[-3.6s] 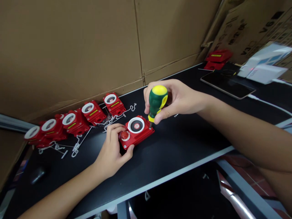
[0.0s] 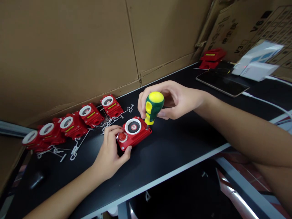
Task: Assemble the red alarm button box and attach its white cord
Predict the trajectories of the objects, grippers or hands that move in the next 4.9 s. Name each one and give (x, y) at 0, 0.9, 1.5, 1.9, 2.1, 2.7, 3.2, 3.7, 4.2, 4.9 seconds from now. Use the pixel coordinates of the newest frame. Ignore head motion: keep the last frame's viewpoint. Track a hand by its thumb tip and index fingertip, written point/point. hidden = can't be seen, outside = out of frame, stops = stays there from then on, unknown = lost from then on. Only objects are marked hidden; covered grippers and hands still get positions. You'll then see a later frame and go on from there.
green and yellow screwdriver: (152, 111) (154, 109) (155, 109) (151, 109) (148, 110) (145, 109) (145, 109) (146, 110) (145, 109) (148, 111)
right hand: (156, 121)/(146, 114) (147, 129)/(151, 107) (160, 123)/(141, 120) (156, 120)/(139, 119) (152, 125)/(140, 116) (149, 114)/(130, 96) (151, 118)/(130, 117) (148, 125)/(142, 112) (147, 136)/(147, 107) (152, 119)/(131, 114)

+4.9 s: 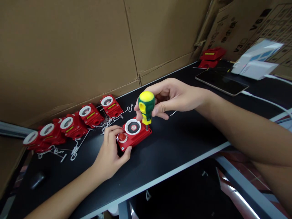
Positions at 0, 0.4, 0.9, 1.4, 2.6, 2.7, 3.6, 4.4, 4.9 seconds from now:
green and yellow screwdriver: (146, 111) (146, 111) (147, 109) (153, 112) (143, 110) (142, 109) (141, 109) (152, 91) (161, 91)
right hand: (151, 119)/(130, 114) (149, 126)/(140, 109) (146, 138)/(142, 102) (160, 121)/(139, 117) (146, 136)/(141, 105) (142, 133)/(139, 104) (142, 117)/(127, 109) (149, 94)/(144, 88) (158, 94)/(158, 89)

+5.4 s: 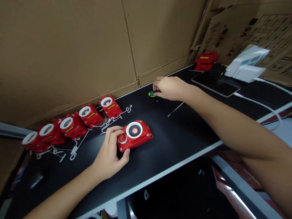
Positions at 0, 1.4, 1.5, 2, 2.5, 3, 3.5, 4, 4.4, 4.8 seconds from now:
green and yellow screwdriver: (159, 94) (166, 94) stops
white cord: (127, 110) (127, 110) (127, 110) (130, 112) (133, 107) (126, 122) stops
small metal screw: (157, 101) hidden hidden hidden hidden hidden (130, 118) stops
left hand: (126, 147)/(125, 134) (100, 146)/(101, 146) (95, 145)/(96, 144) (125, 113)/(129, 114) (131, 109)/(130, 109) (124, 117)/(122, 120) (129, 120)/(126, 119) (130, 120)/(128, 120) (130, 120)/(127, 119) (129, 120)/(125, 118)
right hand: (155, 94)/(156, 91) (141, 109)/(130, 108) (141, 110)/(132, 110) (148, 107)/(142, 109) (149, 106)/(143, 109) (139, 114)/(135, 112) (130, 122)/(134, 117) (128, 123)/(133, 116) (128, 123)/(132, 116) (129, 126)/(133, 117)

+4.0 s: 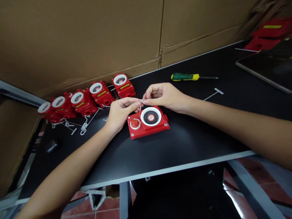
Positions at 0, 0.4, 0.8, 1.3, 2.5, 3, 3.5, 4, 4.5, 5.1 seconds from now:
small metal screw: (142, 102) (142, 101) (142, 102) (142, 101) (141, 101) (143, 96) (142, 101) (142, 102) hidden hidden
right hand: (141, 107)/(148, 100) (142, 107)/(147, 99) (142, 110)/(147, 100) (141, 110)/(146, 101) (140, 108)/(149, 99) (143, 100)/(152, 94) (141, 109)/(148, 99) (141, 110)/(146, 100) (140, 111)/(141, 105) (205, 90)/(206, 82)

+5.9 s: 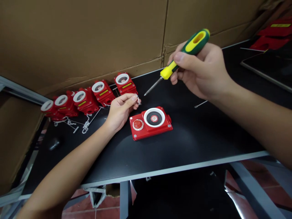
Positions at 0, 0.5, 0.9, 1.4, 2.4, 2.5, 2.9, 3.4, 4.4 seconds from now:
green and yellow screwdriver: hidden hidden hidden hidden hidden (174, 88) hidden hidden (184, 99)
red alarm button box: (151, 123) (151, 123) (151, 123) (151, 123) (151, 123) (151, 123) (151, 123) (137, 124) (128, 116)
white cord: (139, 101) (138, 101) (139, 101) (138, 101) (138, 101) (139, 101) (141, 91) (149, 98) (141, 106)
small metal screw: (138, 97) (138, 97) (138, 97) (137, 96) (136, 96) (137, 96) (145, 76) (156, 81) (149, 115)
left hand: (141, 98)/(138, 102) (141, 98)/(137, 102) (141, 98)/(138, 101) (141, 98)/(137, 101) (139, 97)/(135, 98) (140, 98)/(136, 99) (133, 94)/(130, 92) (136, 139)/(131, 115) (129, 132)/(120, 109)
right hand: (173, 57)/(176, 58) (165, 69)/(167, 68) (166, 67)/(168, 66) (167, 66)/(168, 66) (163, 92)/(159, 87) (161, 94)/(158, 93) (175, 73)/(169, 82) (188, 76)/(179, 84) (177, 111)/(171, 112)

